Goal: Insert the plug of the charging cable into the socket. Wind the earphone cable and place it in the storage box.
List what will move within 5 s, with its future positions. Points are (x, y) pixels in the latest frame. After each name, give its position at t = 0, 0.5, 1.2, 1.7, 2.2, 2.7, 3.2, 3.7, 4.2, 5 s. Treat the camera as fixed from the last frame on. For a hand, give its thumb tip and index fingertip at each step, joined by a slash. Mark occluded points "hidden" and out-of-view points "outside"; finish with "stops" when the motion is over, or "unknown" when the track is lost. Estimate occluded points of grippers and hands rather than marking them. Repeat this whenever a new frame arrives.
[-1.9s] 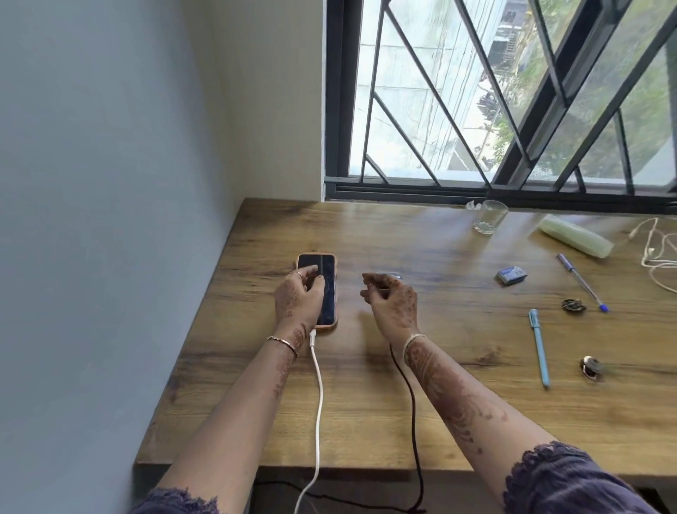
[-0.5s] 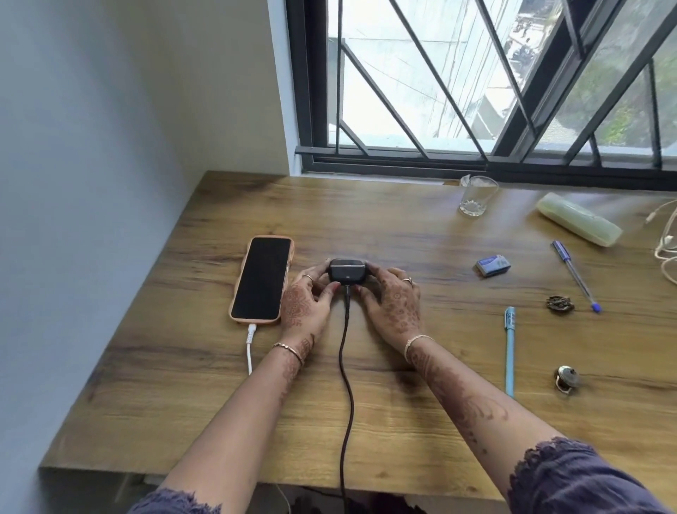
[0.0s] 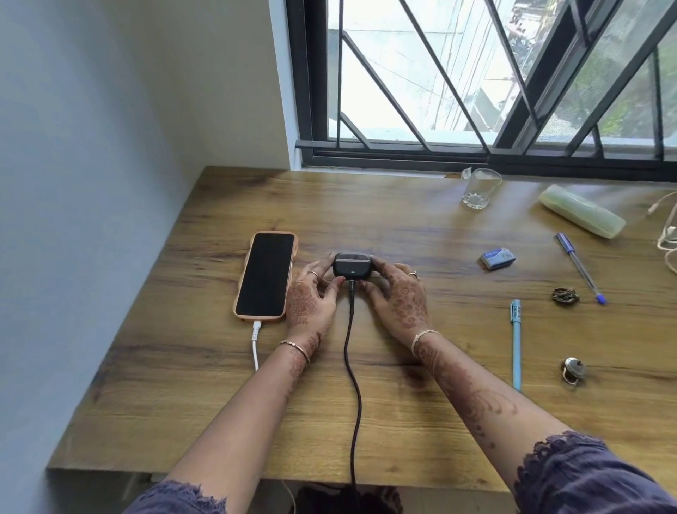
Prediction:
left hand: (341, 280)/(335, 252) (341, 280)/(336, 253) (342, 279)/(334, 253) (342, 278)/(334, 256) (342, 276)/(333, 256) (338, 282)/(332, 256) (342, 287)/(334, 256) (452, 307)/(443, 275) outside outside
right hand: (365, 282)/(371, 256) (366, 282)/(372, 256) (366, 283)/(372, 256) (361, 283)/(370, 258) (363, 283)/(371, 258) (362, 286)/(378, 256) (379, 296)/(392, 265) (470, 315)/(477, 278) outside outside

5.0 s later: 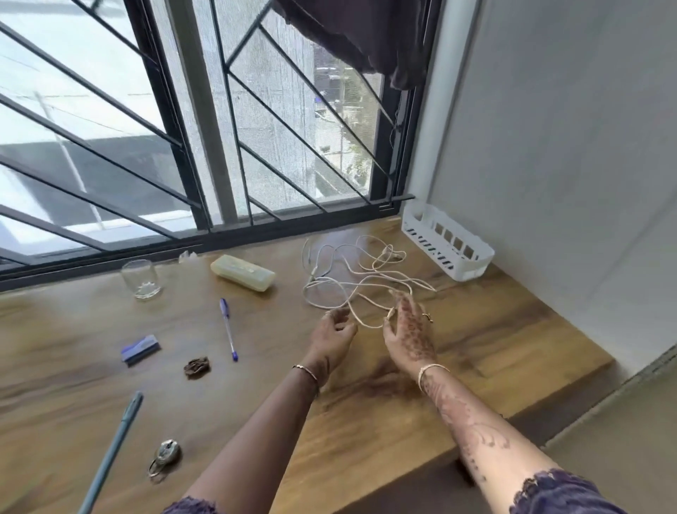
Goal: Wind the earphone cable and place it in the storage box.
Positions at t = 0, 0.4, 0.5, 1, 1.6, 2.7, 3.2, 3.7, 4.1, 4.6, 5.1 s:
white cable: (362, 278) (355, 282) (354, 284) (353, 280) (334, 266) (323, 241) (319, 249) (320, 243) (315, 232) (303, 228) (313, 238)
left hand: (352, 326)/(353, 314) (347, 309)/(341, 301) (351, 310)/(342, 302) (339, 304)/(346, 297) (340, 271)/(349, 268) (321, 200)/(343, 194) (321, 200)/(340, 200) (328, 221)/(337, 238) (317, 211)/(342, 226) (303, 197)/(326, 193) (323, 210)/(331, 208)
right hand: (386, 319)/(392, 290) (379, 295)/(384, 286) (378, 291)/(384, 290) (394, 271)/(391, 269) (371, 263)/(358, 245) (343, 240)/(336, 220) (343, 246)/(342, 245) (338, 233)/(339, 229) (329, 207)/(327, 206) (327, 231)/(323, 237) (340, 247)/(333, 254)

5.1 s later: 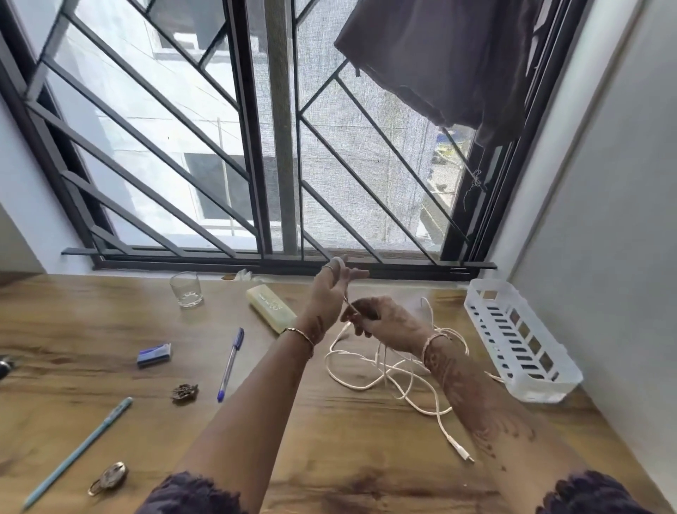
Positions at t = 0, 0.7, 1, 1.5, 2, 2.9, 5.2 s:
white cable: (345, 291) (356, 313) (360, 301) (361, 282) (359, 274) (362, 262) (377, 312)
left hand: (347, 268)/(356, 269) (342, 308)/(352, 325) (351, 287)/(356, 316) (342, 254)/(349, 279) (329, 247)/(344, 267) (335, 238)/(357, 252) (376, 313)/(378, 314)
right hand: (354, 315)/(345, 320) (365, 312)/(362, 309) (372, 298)/(366, 294) (384, 306)/(385, 303) (400, 326)/(398, 316) (402, 308)/(403, 305) (409, 310)/(397, 316)

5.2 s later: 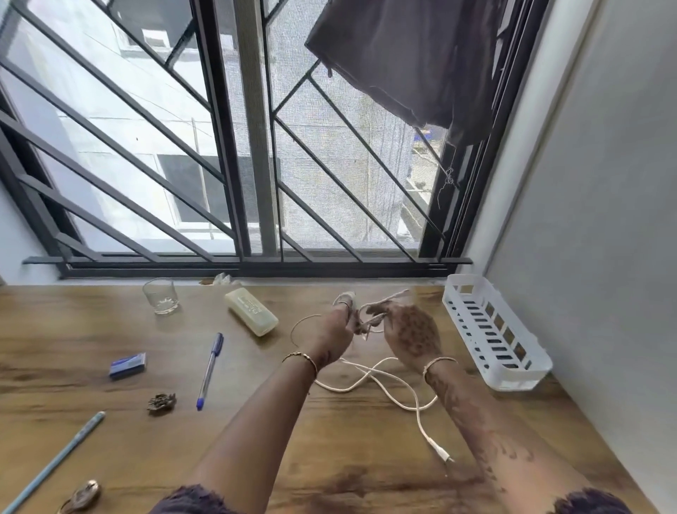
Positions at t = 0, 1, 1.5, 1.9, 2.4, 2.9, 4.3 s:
white cable: (357, 311) (350, 322) (352, 311) (350, 311) (343, 298) (342, 279) (350, 307)
left hand: (356, 312)/(358, 313) (335, 297)/(336, 316) (325, 287)/(326, 306) (332, 283)/(331, 304) (318, 272)/(332, 288) (331, 257)/(351, 258) (338, 276)/(360, 307)
right hand: (388, 308)/(377, 314) (374, 313)/(384, 299) (390, 292)/(383, 305) (373, 297)/(363, 296) (353, 288)/(346, 290) (355, 318)/(346, 315) (368, 283)/(367, 294)

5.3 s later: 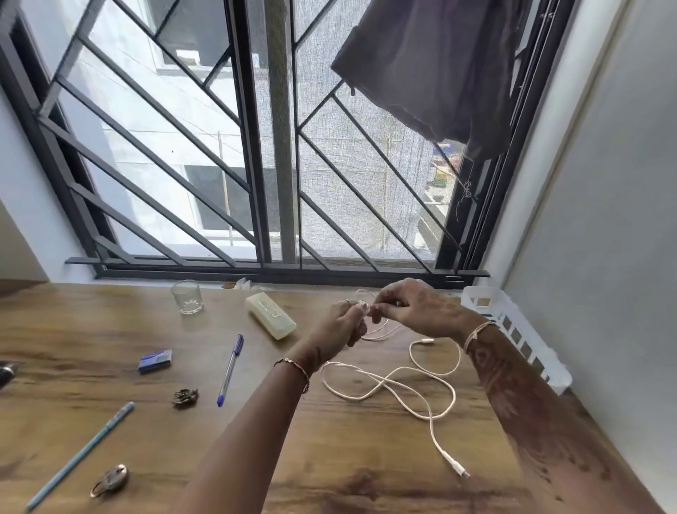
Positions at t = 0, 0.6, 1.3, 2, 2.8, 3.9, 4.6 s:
white cable: (368, 316) (362, 324) (354, 323) (361, 325) (354, 326) (362, 331) (362, 338)
left hand: (361, 302)/(374, 320) (355, 292)/(359, 319) (349, 287)/(356, 321) (355, 288)/(363, 323) (343, 292)/(348, 308) (356, 307)/(359, 312) (356, 309)/(358, 320)
right hand: (369, 307)/(371, 317) (371, 300)/(365, 298) (367, 300)/(366, 301) (368, 304)/(367, 302) (362, 318)/(365, 310) (372, 305)/(366, 309) (375, 308)/(374, 313)

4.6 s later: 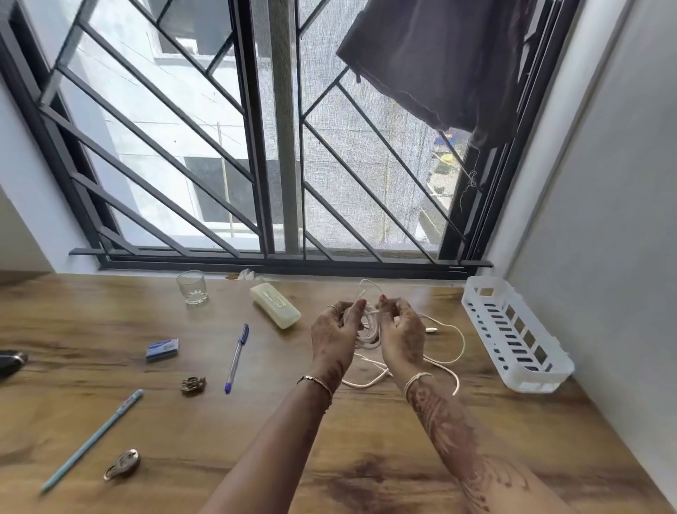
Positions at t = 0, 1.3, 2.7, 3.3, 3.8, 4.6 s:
white cable: (368, 326) (417, 324) (509, 291) (506, 290) (496, 308) (498, 304)
left hand: (362, 298)/(363, 309) (409, 307)/(415, 312) (509, 289)/(504, 282) (501, 284)/(502, 283) (495, 309)/(473, 301) (474, 299)/(463, 293)
right hand: (381, 298)/(380, 303) (422, 321)/(430, 308) (511, 284)/(523, 282) (508, 280)/(517, 277) (492, 293)/(492, 290) (495, 283)/(488, 280)

